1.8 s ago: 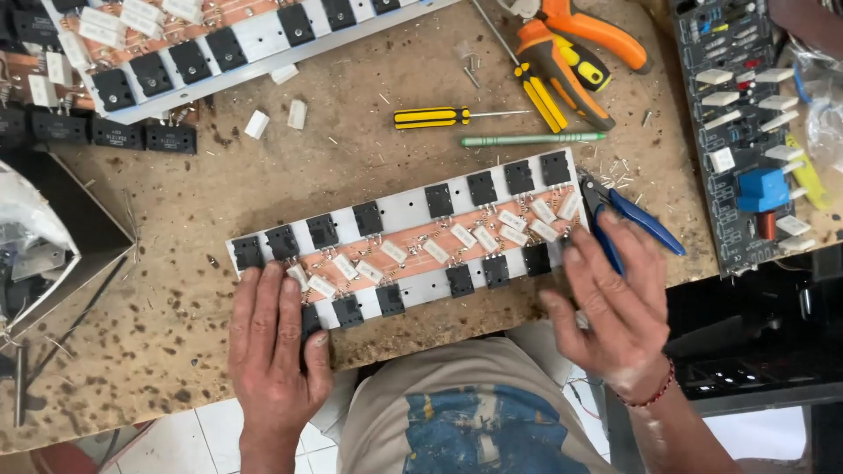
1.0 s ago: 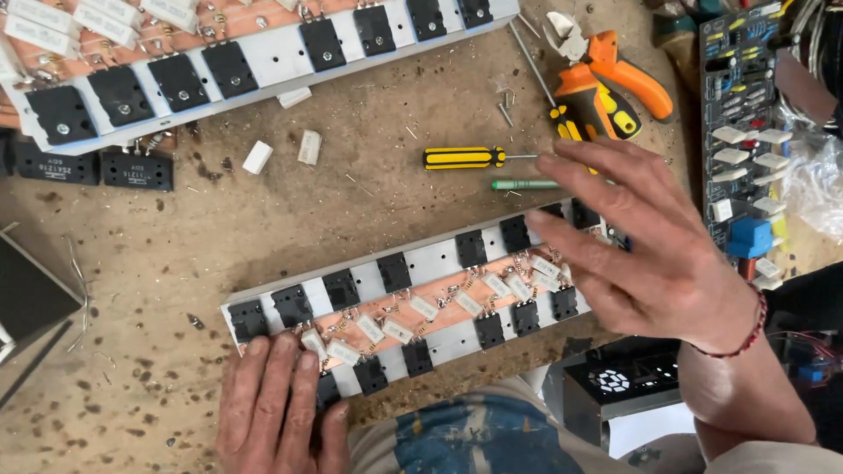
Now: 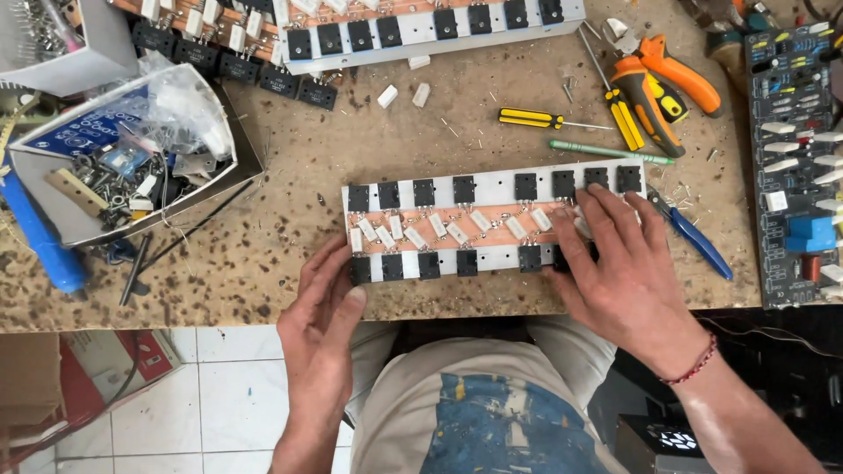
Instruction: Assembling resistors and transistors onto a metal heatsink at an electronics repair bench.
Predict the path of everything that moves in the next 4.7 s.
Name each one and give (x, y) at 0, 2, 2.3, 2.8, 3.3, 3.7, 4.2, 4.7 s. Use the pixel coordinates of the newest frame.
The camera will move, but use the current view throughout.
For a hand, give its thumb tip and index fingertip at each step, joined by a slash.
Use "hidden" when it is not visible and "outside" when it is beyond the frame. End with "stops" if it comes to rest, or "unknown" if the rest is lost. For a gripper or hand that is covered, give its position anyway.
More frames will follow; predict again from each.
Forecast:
long copper circuit board with black transistors and white resistors: (490, 225) (475, 287) (407, 282) (327, 250) (323, 269) (309, 296) (288, 275) (260, 282)
left hand: (361, 290)/(352, 253) (478, 393)/(479, 327) (423, 372)/(454, 297) (330, 290)/(376, 258) (348, 326)/(396, 240) (347, 355)/(397, 269) (263, 319)/(297, 238) (230, 335)/(261, 220)
right hand: (548, 269)/(558, 211) (745, 472)/(629, 318) outside/(704, 347) (506, 329)/(515, 280) (482, 398)/(490, 354) (500, 392)/(484, 377) (534, 406)/(540, 374) (522, 372)/(588, 300)

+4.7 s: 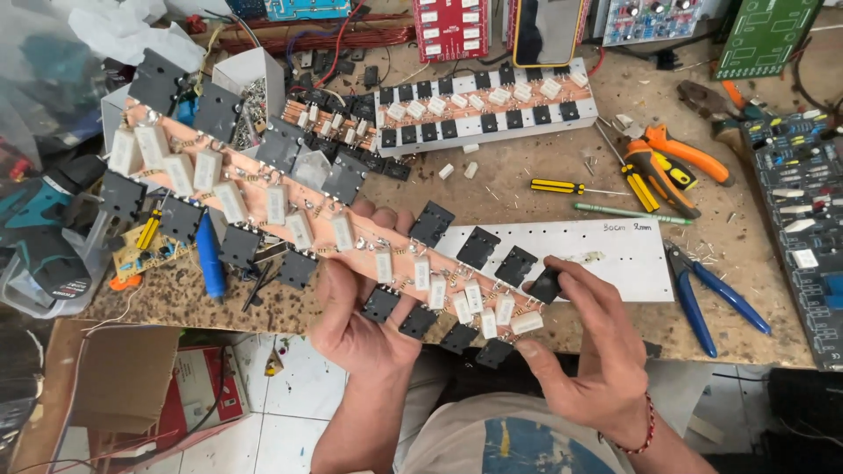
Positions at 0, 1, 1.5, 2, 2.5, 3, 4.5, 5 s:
long copper circuit board with black transistors and white resistors: (353, 240) (382, 242) (380, 248) (383, 254) (431, 254) (437, 256) (490, 300) (480, 304)
left hand: (333, 267)/(358, 209) (353, 267)/(376, 214) (358, 277)/(376, 219) (376, 286)/(381, 228) (413, 282)/(422, 233) (438, 285)/(450, 260) (374, 313)/(369, 290) (366, 315)/(363, 302)
right hand: (523, 340)/(564, 276) (527, 335)/(563, 264) (546, 311)/(550, 253) (552, 300)/(548, 249) (555, 298)/(615, 236) (562, 312)/(605, 249) (610, 295)/(615, 268) (602, 298)/(603, 261)

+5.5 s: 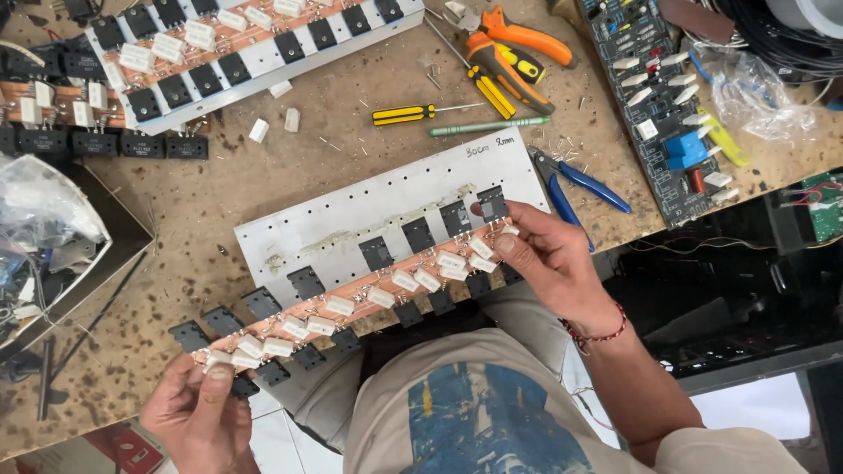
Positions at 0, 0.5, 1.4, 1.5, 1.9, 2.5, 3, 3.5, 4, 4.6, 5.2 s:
long copper circuit board with black transistors and white resistors: (361, 302) (381, 302) (398, 223) (398, 223) (405, 221) (410, 216) (408, 209) (408, 211) (404, 215) stops
left hand: (215, 372)/(188, 351) (245, 366)/(231, 347) (286, 293)/(250, 255) (289, 291)/(253, 256) (296, 282)/(249, 252) (292, 304)/(257, 266) (294, 305)/(258, 264) (290, 306)/(260, 267) (292, 310)/(255, 266) (295, 316)/(256, 271) (305, 308)/(267, 279)
right hand: (498, 244)/(483, 213) (500, 260)/(498, 206) (495, 188)/(525, 136) (497, 189)/(521, 148) (528, 175)/(553, 132) (538, 209)/(549, 186) (529, 183)/(538, 163) (527, 182)/(536, 165) (548, 177)/(540, 166) (546, 182)/(541, 166) (530, 212)/(537, 188)

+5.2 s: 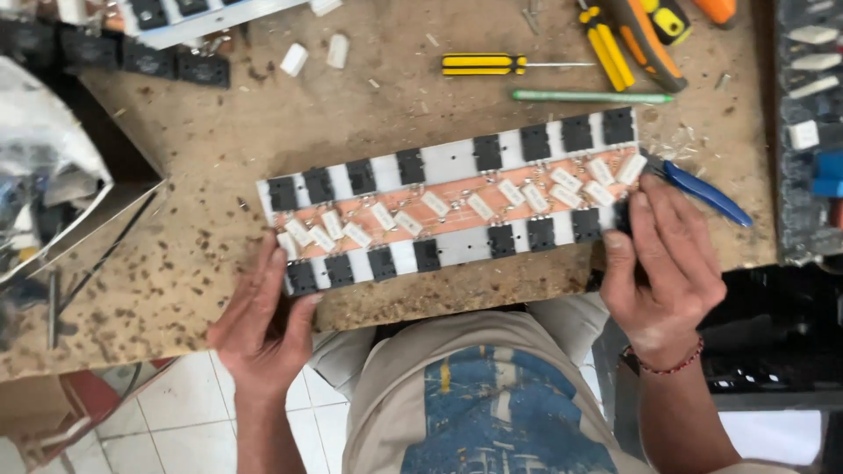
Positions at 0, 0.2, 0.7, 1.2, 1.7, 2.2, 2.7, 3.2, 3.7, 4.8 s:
left hand: (323, 288)/(281, 252) (318, 289)/(278, 256) (312, 293)/(268, 263) (310, 298)/(269, 265) (282, 192)/(253, 160) (295, 184)/(284, 169) (285, 183)/(275, 168) (314, 203)/(308, 173) (320, 198)/(320, 177) (372, 185)/(368, 164)
right hand: (618, 228)/(635, 197) (606, 233)/(628, 194) (598, 241)/(623, 189) (607, 239)/(626, 193) (606, 226)/(628, 187) (599, 207)/(600, 177) (597, 208)/(598, 176) (593, 211)/(599, 175) (591, 206)/(598, 171) (594, 203)/(598, 169)

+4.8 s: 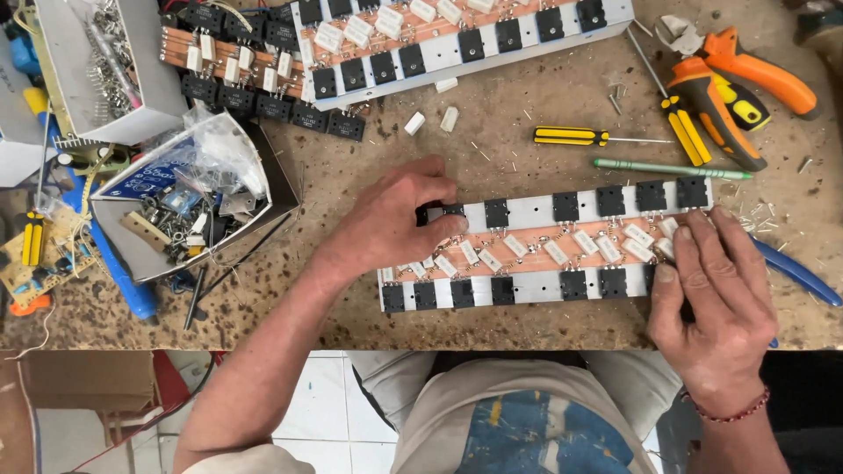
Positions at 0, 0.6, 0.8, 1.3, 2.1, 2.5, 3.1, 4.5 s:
long copper circuit board with black transistors and white resistors: (535, 249) (535, 249) (533, 248) (538, 246) (536, 248) (505, 250) (499, 246) (525, 247)
left hand: (464, 228)/(461, 211) (451, 247)/(472, 194) (449, 240)/(469, 196) (514, 217)/(498, 215) (498, 225)/(502, 192) (386, 262)/(369, 206) (421, 320)/(361, 231) (416, 312)/(366, 227)
right hand: (670, 263)/(675, 233) (667, 263)/(672, 230) (670, 262)/(676, 230) (674, 264)/(683, 232) (672, 260)/(680, 231) (487, 226)/(483, 187) (494, 233)/(490, 219) (552, 201)/(548, 173)

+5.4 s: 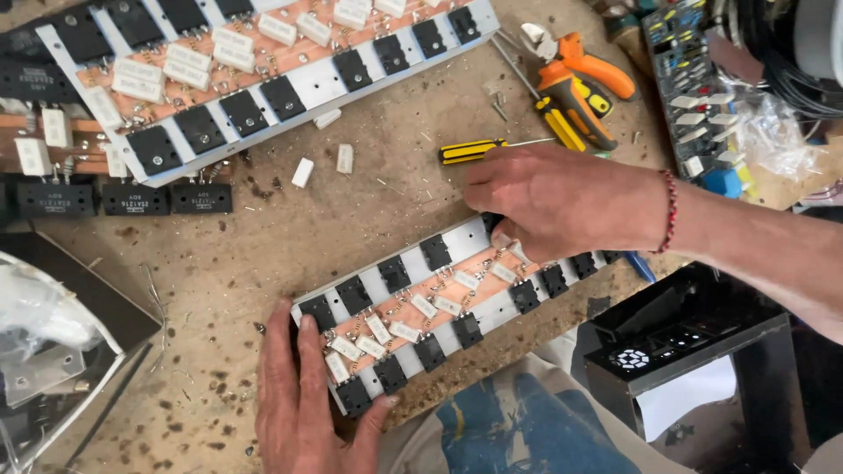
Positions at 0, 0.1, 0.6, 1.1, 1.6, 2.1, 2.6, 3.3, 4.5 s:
left hand: (392, 391)/(306, 317) (392, 393)/(307, 318) (394, 400)/(313, 322) (398, 390)/(312, 315) (397, 383)/(313, 311) (403, 391)/(323, 317) stops
right hand: (509, 231)/(486, 219) (501, 242)/(483, 217) (547, 213)/(527, 200) (538, 216)/(515, 199) (538, 216)/(518, 199) (573, 196)/(545, 183) (571, 201)/(552, 189) (606, 185)/(581, 168) (628, 238)/(622, 202)

